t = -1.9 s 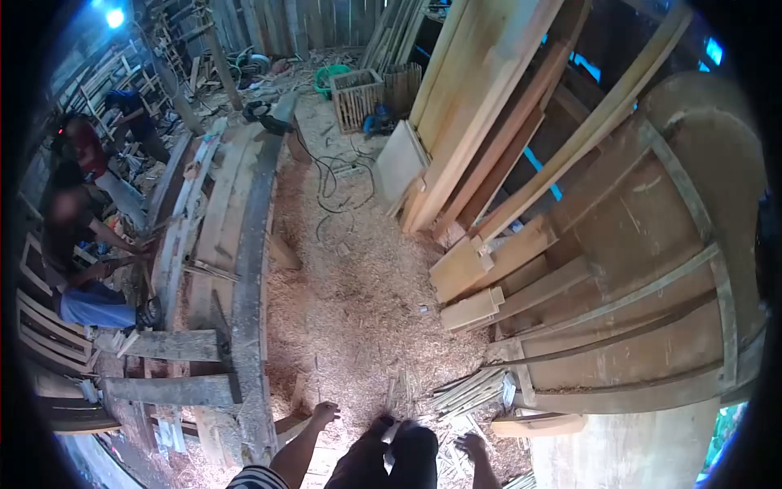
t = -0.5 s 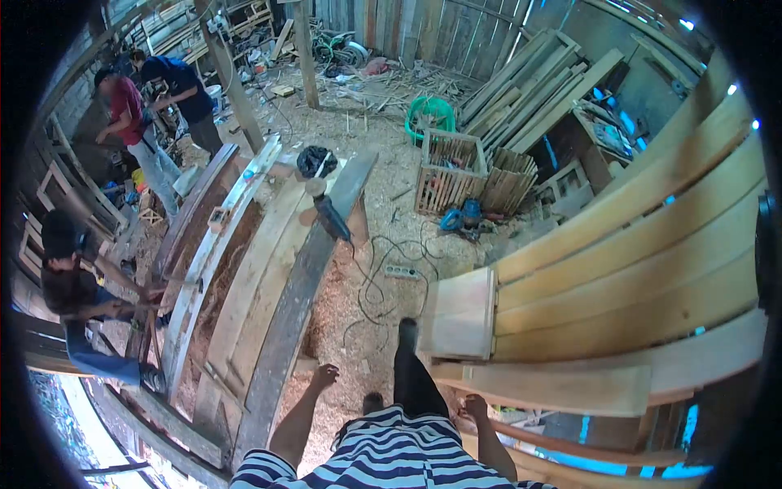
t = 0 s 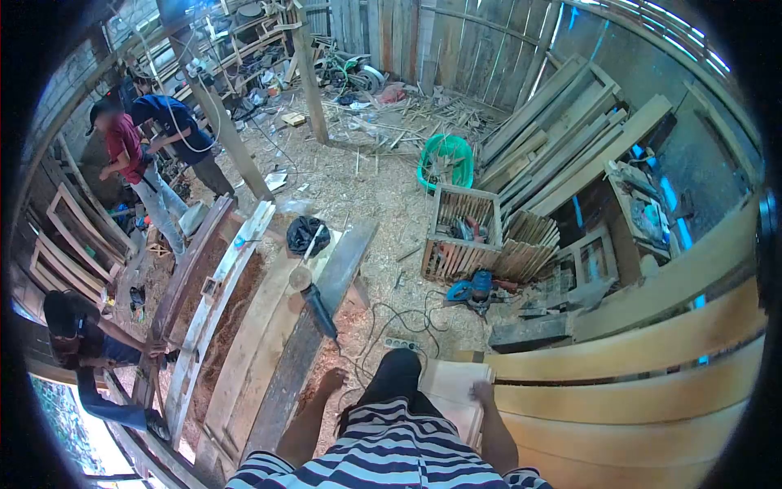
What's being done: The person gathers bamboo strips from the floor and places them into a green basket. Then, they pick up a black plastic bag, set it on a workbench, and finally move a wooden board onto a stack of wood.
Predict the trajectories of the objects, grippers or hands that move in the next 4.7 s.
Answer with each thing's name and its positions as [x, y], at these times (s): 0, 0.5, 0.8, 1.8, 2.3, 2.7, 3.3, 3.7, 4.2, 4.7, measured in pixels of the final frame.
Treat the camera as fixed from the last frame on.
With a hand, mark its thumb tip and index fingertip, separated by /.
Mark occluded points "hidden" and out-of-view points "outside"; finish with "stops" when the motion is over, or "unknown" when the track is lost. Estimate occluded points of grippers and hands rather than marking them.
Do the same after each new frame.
long flat bamboo strip: hidden hidden hidden hidden [382, 136] [382, 136] [379, 140] [366, 140] [372, 134] [375, 139]
thick bamboo strip: hidden hidden hidden [378, 159] [378, 159] [378, 159] [378, 159] [375, 150] [363, 139] [353, 131]
left hand: [344, 375]/[347, 373] [356, 276]/[360, 276] [354, 224]/[357, 227] [352, 156]/[354, 159] [346, 110]/[347, 114] [357, 137]/[356, 141] [376, 142]/[374, 144] [357, 144]/[355, 144] [363, 140]/[360, 143] [348, 139]/[347, 139]
right hand: [469, 392]/[469, 390] [456, 297]/[453, 301] [454, 228]/[452, 233] [421, 125]/[420, 128] [415, 125]/[415, 127] [400, 143]/[402, 145] [381, 160]/[384, 160] [373, 154]/[375, 154] [367, 139]/[367, 140] [381, 144]/[381, 147]

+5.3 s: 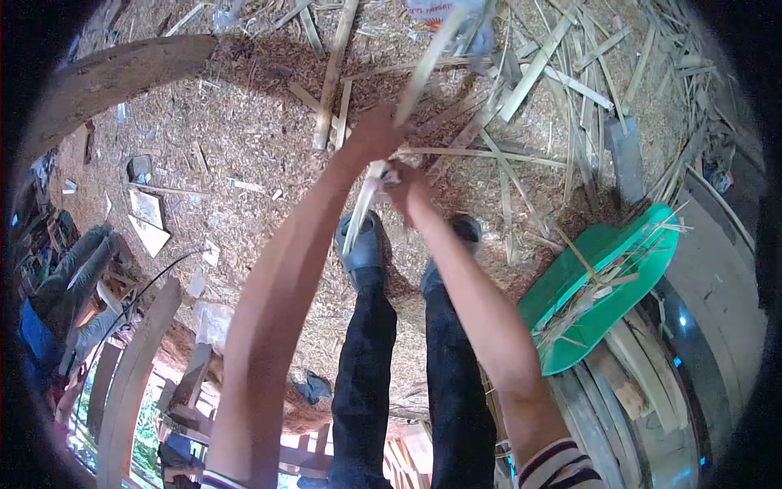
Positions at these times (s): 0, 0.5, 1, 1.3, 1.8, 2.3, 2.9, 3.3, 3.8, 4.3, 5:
clear plastic bag with red print: [455, 20] [455, 20] [455, 20] [455, 20] [455, 20] [452, 19] [384, 105] [362, 145] [414, 164] [419, 160] [412, 160]
long flat bamboo strip: [407, 104] [337, 114] [359, 105] [325, 127] [338, 116] [339, 115] [337, 114] [336, 121] stops
thin bamboo strip: [403, 67] [403, 67] [406, 86] [370, 118] [307, 106] stops
left hand: [405, 123]/[394, 110] [338, 104]/[343, 99] [368, 116]/[371, 114] [330, 125]/[337, 122] [334, 83]/[306, 80] [360, 79]/[347, 72] [360, 124]/[357, 120] [349, 148]/[348, 148] [409, 184]/[403, 149] [414, 157]/[404, 162] [411, 174]/[389, 156]
right hand: [374, 180]/[376, 166] [470, 73]/[460, 48] [428, 85]/[414, 77] [370, 115]/[368, 101] [462, 58]/[490, 47] [458, 48]/[467, 51] [389, 163]/[407, 132] [373, 157]/[367, 123] [410, 138]/[418, 123] [410, 166]/[431, 133] [416, 164]/[441, 128]

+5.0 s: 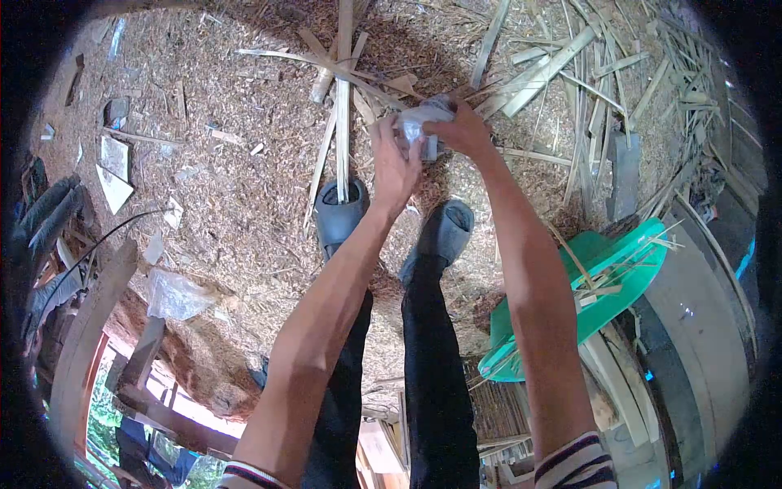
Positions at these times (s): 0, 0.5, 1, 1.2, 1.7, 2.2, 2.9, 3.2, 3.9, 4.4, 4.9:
clear plastic bag with red print: [423, 123] [468, 178] hidden hidden hidden hidden outside outside outside outside outside
left hand: [421, 138]/[399, 114] [418, 159]/[382, 125] unknown
right hand: [423, 132]/[454, 101] [474, 193]/[476, 152] unknown

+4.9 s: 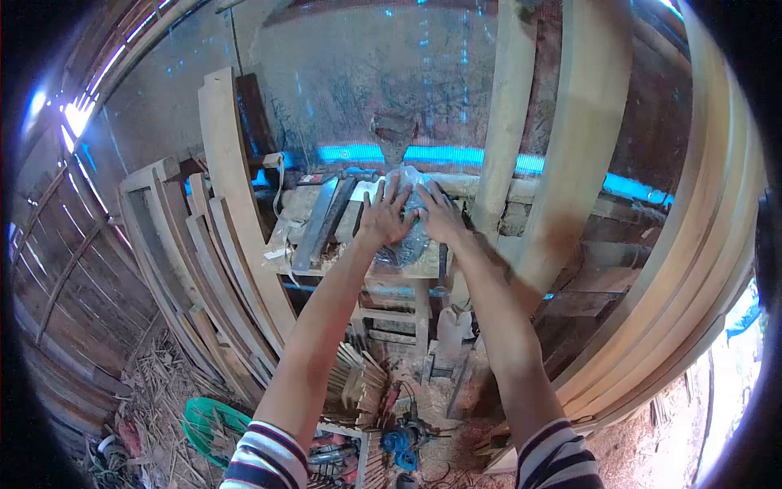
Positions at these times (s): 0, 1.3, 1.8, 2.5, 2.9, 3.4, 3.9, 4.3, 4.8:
left hand: [416, 213]/[408, 184] outside outside outside outside outside outside outside outside
right hand: [421, 210]/[423, 185] outside outside unknown

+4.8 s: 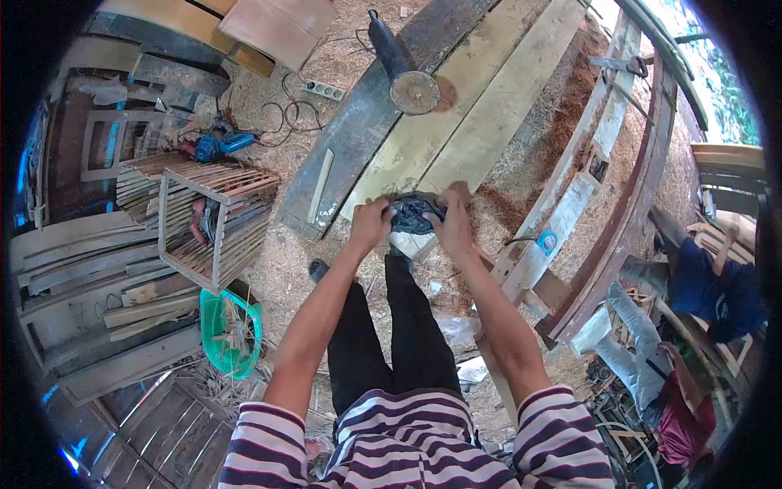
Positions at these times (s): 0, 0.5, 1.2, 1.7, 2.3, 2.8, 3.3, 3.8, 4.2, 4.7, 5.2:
black plastic bag: [414, 214] [412, 207] [408, 211] [356, 223] [218, 306] [128, 333] [56, 287] hidden hidden hidden hidden
left hand: [395, 214]/[390, 208] [399, 222]/[396, 215] [404, 222]/[394, 213] [358, 243]/[353, 240] [224, 319]/[205, 298] [133, 342]/[119, 329] [63, 292]/[53, 293] unknown
right hand: [432, 215]/[441, 198] [423, 226]/[428, 201] [412, 210]/[421, 200] [351, 237]/[359, 217] [217, 315]/[210, 280] [138, 328]/[119, 324] [60, 278]/[49, 280] unknown

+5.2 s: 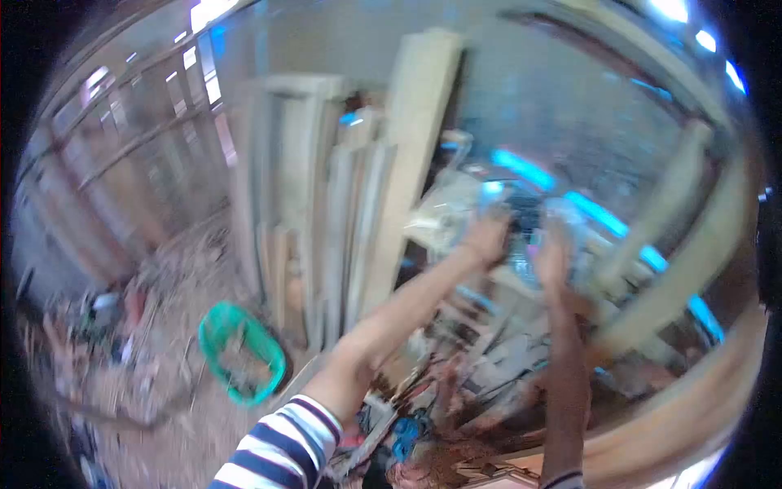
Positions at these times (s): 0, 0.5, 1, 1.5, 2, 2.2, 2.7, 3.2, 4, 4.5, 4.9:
left hand: [504, 238]/[507, 216] outside [207, 480]/[209, 477] outside [192, 487]/[196, 486] outside [145, 458]/[150, 459] [127, 426]/[131, 427] [118, 398]/[121, 401] [97, 382]/[101, 385] [92, 379]/[95, 381]
right hand: [535, 239]/[543, 216] [379, 488]/[383, 485] [285, 443]/[286, 442] [282, 455]/[283, 453] [200, 388]/[200, 388] [186, 382]/[186, 383] [175, 393]/[178, 393] [186, 379]/[191, 380] [132, 320]/[135, 319] [122, 320]/[125, 320] [96, 319]/[98, 320]

